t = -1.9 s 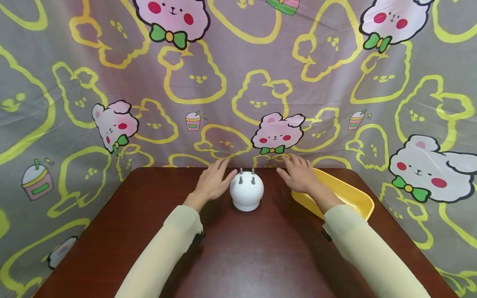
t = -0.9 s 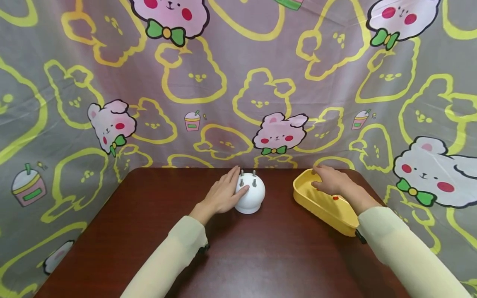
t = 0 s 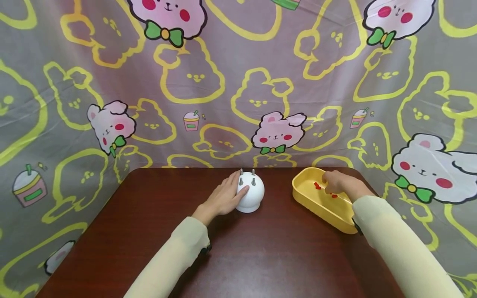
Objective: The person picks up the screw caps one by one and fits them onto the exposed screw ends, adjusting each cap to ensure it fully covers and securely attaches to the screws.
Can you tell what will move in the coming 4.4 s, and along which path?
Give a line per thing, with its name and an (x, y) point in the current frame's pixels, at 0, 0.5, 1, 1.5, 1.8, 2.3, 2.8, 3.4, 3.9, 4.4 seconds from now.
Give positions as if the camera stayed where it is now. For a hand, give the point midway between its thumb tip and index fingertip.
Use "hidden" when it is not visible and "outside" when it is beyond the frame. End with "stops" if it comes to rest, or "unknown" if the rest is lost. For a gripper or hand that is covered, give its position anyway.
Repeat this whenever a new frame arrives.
small red screw cap: (331, 194) hidden hidden hidden hidden (321, 181) (311, 178) (298, 174) (286, 168) (278, 164)
right hand: (325, 188) (329, 190) (332, 194) (329, 195) (328, 190) (320, 184) (313, 181) (298, 174) (286, 169) (277, 167)

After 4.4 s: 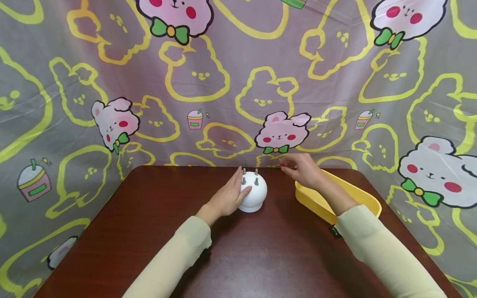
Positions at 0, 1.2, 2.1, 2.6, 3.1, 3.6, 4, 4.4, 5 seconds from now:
small red screw cap: (282, 165) (259, 165) (257, 169) stops
right hand: (281, 167) (258, 166) (255, 169) (255, 172) (258, 172) (271, 174) (284, 176) (296, 178) (312, 183)

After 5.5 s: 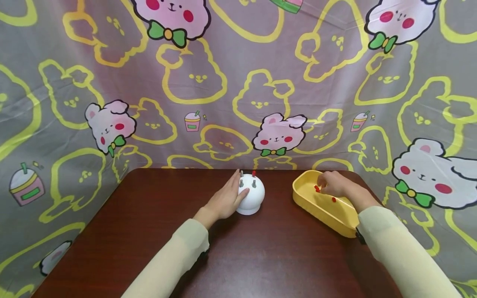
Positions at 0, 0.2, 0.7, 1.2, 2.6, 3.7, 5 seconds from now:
small red screw cap: (334, 199) (334, 199) (334, 199) hidden (326, 193) (311, 181) (276, 167)
right hand: (319, 189) (323, 190) (331, 197) (335, 200) (325, 197) (310, 184) (274, 169)

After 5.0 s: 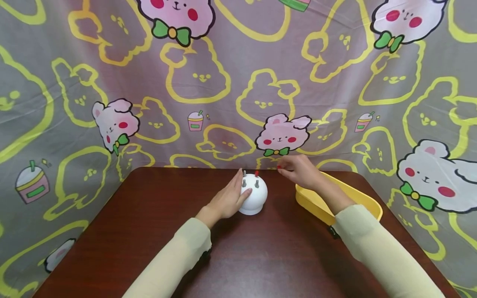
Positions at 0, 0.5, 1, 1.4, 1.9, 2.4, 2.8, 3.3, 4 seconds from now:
small red screw cap: (279, 167) (269, 165) (258, 166) (251, 167) (246, 168) (244, 172) stops
right hand: (278, 170) (267, 167) (256, 167) (250, 170) (245, 169) (244, 173) (244, 174) (252, 172) (279, 168)

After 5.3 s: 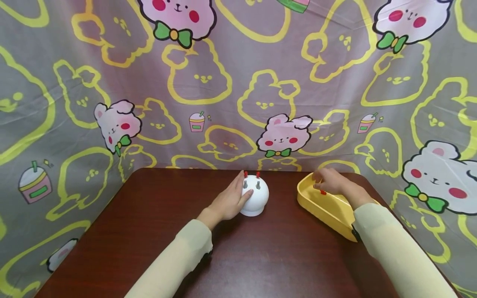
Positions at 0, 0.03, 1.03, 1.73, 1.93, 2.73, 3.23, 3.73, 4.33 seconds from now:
small red screw cap: (323, 193) (323, 193) (323, 193) (322, 194) (321, 194) (320, 199) (319, 194) (319, 187) (313, 184)
right hand: (313, 184) (313, 184) (327, 194) (325, 196) (324, 197) (322, 202) (320, 196) (322, 192) (313, 187)

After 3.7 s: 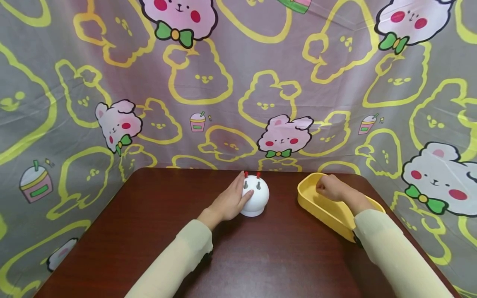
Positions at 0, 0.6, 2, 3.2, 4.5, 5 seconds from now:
small red screw cap: (320, 188) (314, 184) (290, 171) (264, 171) (248, 179) (246, 182)
right hand: (322, 192) (313, 188) (288, 175) (262, 174) (245, 181) (244, 185)

